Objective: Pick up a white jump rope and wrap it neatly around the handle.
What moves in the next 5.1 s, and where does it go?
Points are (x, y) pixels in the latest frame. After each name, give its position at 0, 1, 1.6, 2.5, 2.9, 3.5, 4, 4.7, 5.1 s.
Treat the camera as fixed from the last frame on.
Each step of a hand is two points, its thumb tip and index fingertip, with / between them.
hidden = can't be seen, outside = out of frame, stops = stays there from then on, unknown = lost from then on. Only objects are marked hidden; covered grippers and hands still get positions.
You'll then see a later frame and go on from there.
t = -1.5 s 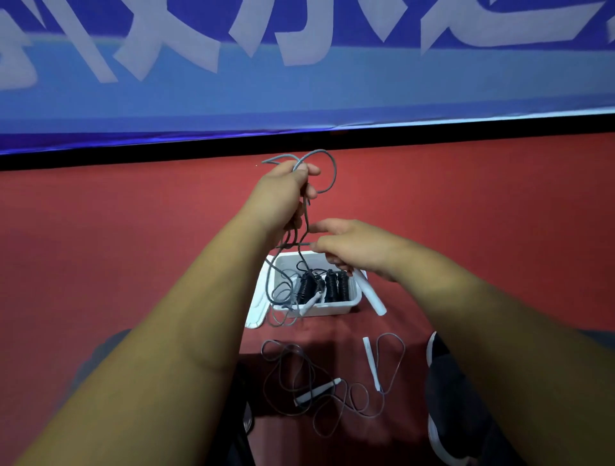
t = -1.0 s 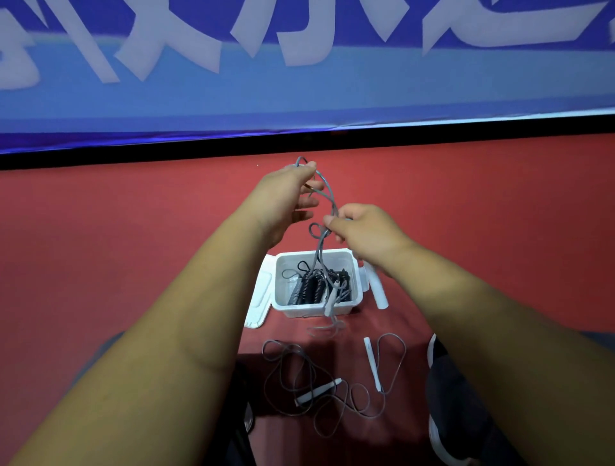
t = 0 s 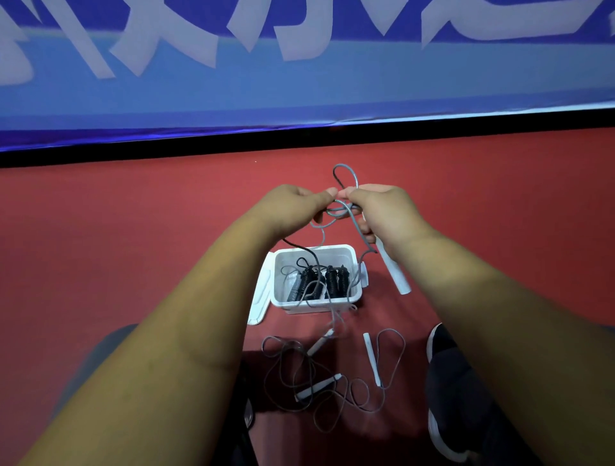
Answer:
white-handled jump rope with grey cord: (351, 231) (341, 237) (331, 251) (324, 238) (337, 235) (345, 229) (337, 230) (351, 231) (361, 219)
left hand: (336, 186)/(320, 221) (284, 167)/(295, 171) (260, 172)/(271, 172) (271, 130)/(318, 164) (324, 201)/(327, 194) (320, 190)/(330, 192) (280, 152)/(291, 161) (330, 231)/(339, 222) (334, 277)/(339, 271)
right hand: (348, 195)/(342, 198) (344, 230)/(347, 235) (387, 196)/(372, 211) (314, 253)/(317, 237) (355, 170)/(345, 181) (348, 191)/(362, 206) (328, 197)/(329, 238) (366, 177)/(368, 183) (389, 165)/(393, 169)

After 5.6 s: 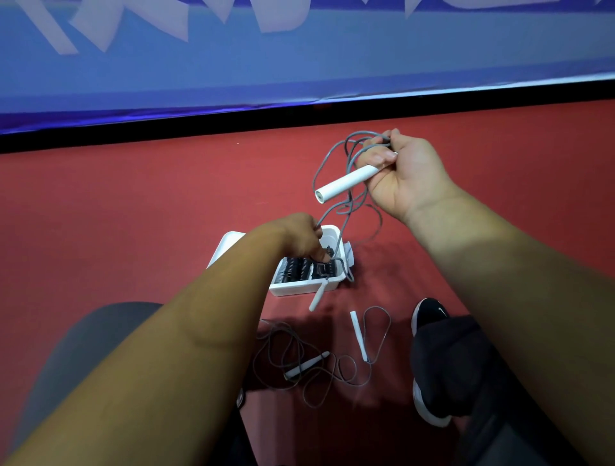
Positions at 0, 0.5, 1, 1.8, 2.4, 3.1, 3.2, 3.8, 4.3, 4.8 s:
white-handled jump rope with grey cord: (348, 190) (351, 193) (353, 214) (330, 231) (335, 228) (341, 237) (341, 240) (337, 238) (324, 213) (335, 168)
left hand: (325, 263)/(312, 240) (322, 259)/(311, 256) (319, 198)/(314, 207) (320, 192)/(321, 184) (282, 242)/(277, 226) (338, 221)/(344, 219) (337, 213)/(337, 218) (318, 194)/(312, 204) (297, 193)/(314, 182) (312, 169)/(301, 175)
right hand: (387, 136)/(386, 137) (391, 139)/(388, 141) (364, 182)/(367, 193) (320, 202)/(323, 206) (381, 181)/(370, 167) (355, 175)/(346, 172) (360, 193)/(344, 186) (333, 223)/(333, 226) (331, 217)/(334, 209) (339, 166)/(340, 179)

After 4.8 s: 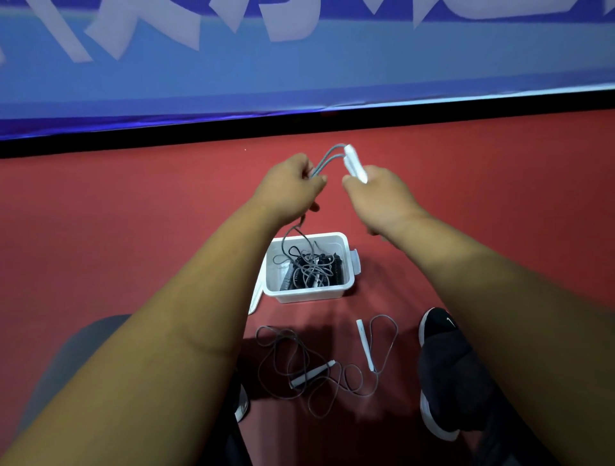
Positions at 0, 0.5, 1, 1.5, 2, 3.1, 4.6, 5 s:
white-handled jump rope with grey cord: (346, 178) (353, 187) (380, 79) hidden outside (315, 147) (318, 140) (360, 115)
left hand: (323, 178)/(311, 184) (313, 147)/(317, 170) (296, 16)/(320, 39) unknown
right hand: (349, 176)/(350, 189) (344, 205)/(340, 201) (360, 42)/(349, 80) unknown

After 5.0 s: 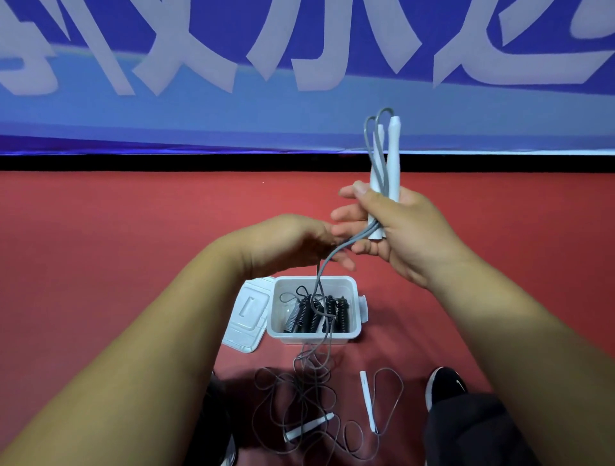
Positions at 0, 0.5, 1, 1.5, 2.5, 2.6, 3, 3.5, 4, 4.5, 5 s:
white-handled jump rope with grey cord: (382, 187) (376, 206) (325, 295) (365, 242) (356, 215) (350, 219) (355, 211) (352, 217) (361, 209) (353, 216) (366, 212)
left hand: (335, 248)/(352, 256) (322, 224)/(328, 220) (345, 255)/(350, 244) (331, 260)/(351, 252) (357, 186)/(351, 220) (360, 195)/(369, 216) (361, 189)/(362, 202) (362, 202)/(365, 217) (349, 203)/(345, 238) (341, 236)/(331, 257) (333, 284)/(330, 299)
right hand: (356, 186)/(344, 197) (358, 224)/(349, 219) (338, 341)/(327, 337) (363, 266)/(363, 266) (339, 244)/(350, 241) (334, 249)/(346, 250) (343, 253)/(348, 241) (345, 256)/(344, 247) (359, 243)/(351, 235) (341, 245)/(345, 239) (358, 220)/(367, 228)

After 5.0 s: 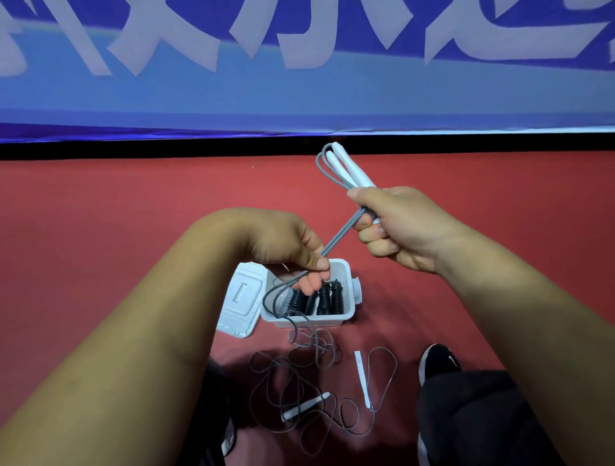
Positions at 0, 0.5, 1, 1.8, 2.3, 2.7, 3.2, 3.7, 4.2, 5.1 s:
white-handled jump rope with grey cord: (357, 187) (337, 221) (327, 261) (350, 229) (353, 203) (361, 191) (357, 199) (332, 230) (333, 269) (350, 212)
left hand: (325, 263)/(322, 278) (329, 226)/(336, 227) (341, 222)/(348, 221) (320, 241)/(308, 244) (342, 227)/(329, 236) (327, 234)/(327, 245) (333, 263)/(331, 267) (319, 227)/(330, 233) (354, 237)/(348, 225) (336, 238)/(331, 241)
right hand: (349, 196)/(359, 205) (351, 261)/(375, 261) (341, 293)/(354, 292) (346, 251)/(345, 248) (352, 181)/(348, 216) (360, 195)/(361, 199) (360, 206)/(364, 211) (349, 258)/(349, 259) (353, 289)/(349, 294) (355, 182)/(342, 219)

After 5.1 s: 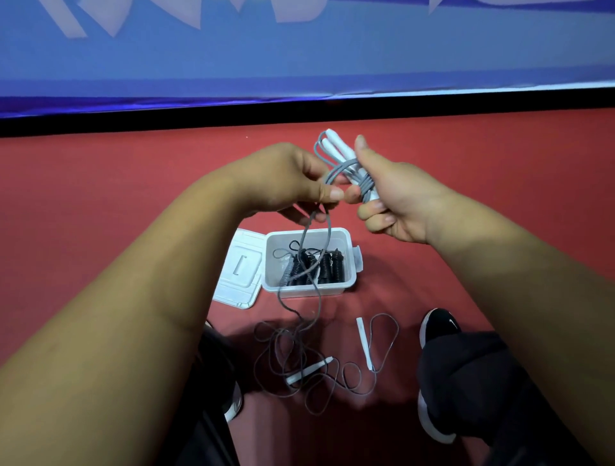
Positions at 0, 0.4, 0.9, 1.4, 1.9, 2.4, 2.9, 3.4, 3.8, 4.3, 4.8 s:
white-handled jump rope with grey cord: (351, 171) (354, 166) (361, 161) (352, 143) (320, 221) (346, 189) (338, 174) (348, 198) (357, 174) (370, 148) (373, 138)
left hand: (336, 199)/(331, 203) (332, 201)/(334, 205) (321, 208)/(331, 209) (321, 198)/(322, 204) (322, 178)/(331, 175) (319, 182)/(325, 170) (311, 204)/(300, 196) (308, 195)/(297, 207) (334, 199)/(313, 192) (348, 147)/(335, 172) (335, 182)/(335, 204)
right hand: (355, 137)/(342, 179) (351, 161)/(355, 175) (356, 158)/(352, 166) (345, 154)/(350, 158) (333, 249)/(317, 234) (342, 209)/(348, 218) (327, 178)/(342, 192) (342, 169)/(347, 205) (361, 138)/(357, 180) (371, 138)/(369, 156) (374, 126)/(371, 143)

